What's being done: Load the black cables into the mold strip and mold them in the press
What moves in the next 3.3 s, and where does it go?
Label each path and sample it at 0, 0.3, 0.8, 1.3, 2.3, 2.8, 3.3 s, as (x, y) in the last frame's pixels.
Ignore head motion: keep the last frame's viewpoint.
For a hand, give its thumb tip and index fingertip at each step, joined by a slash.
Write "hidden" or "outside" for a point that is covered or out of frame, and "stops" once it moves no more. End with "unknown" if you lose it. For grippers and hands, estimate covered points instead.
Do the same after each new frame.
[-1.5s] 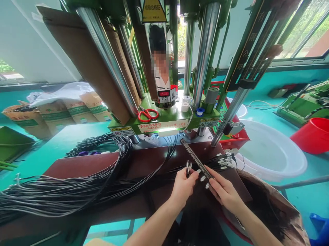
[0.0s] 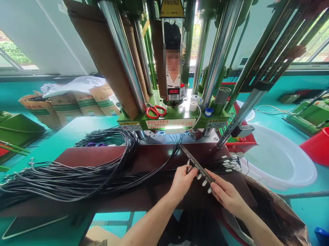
long metal mold strip: (198, 166) (201, 164) (199, 167) (200, 166) (199, 169) (205, 174) (182, 159)
bunch of black cables: (190, 179) (184, 179) (189, 178) (189, 178) (190, 182) (196, 187) (178, 173)
left hand: (198, 168)/(196, 176) (184, 167)/(187, 170) (193, 162)/(186, 169) (185, 157)/(183, 172) (186, 161)/(179, 175) (186, 170)/(185, 168) (164, 162)/(167, 164)
right hand: (211, 183)/(204, 171) (215, 180)/(208, 170) (214, 182)/(206, 172) (216, 180)/(208, 171) (216, 184)/(206, 173) (221, 188)/(214, 176) unknown

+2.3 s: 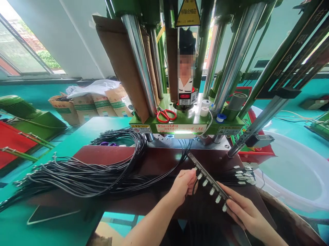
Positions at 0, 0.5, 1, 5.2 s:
long metal mold strip: (208, 178) (216, 184) (191, 166) (185, 161)
bunch of black cables: (199, 191) (207, 196) (189, 179) (186, 174)
bunch of black cables: (180, 161) (180, 161) (180, 161) (90, 188)
left hand: (196, 168)/(187, 183) (195, 178)/(194, 175) (173, 167)/(175, 170) (113, 143)/(113, 155)
right hand: (228, 197)/(216, 183) (233, 201)/(225, 187) unknown

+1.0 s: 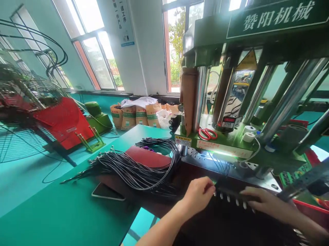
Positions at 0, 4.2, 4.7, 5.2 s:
long metal mold strip: (234, 194) (222, 187) stops
bunch of black cables: (229, 209) (222, 204) stops
bunch of black cables: (218, 168) (173, 180) (171, 149) hidden
left hand: (213, 189)/(214, 192) (183, 152)/(182, 160) (152, 133)/(151, 138) (190, 167)/(185, 173)

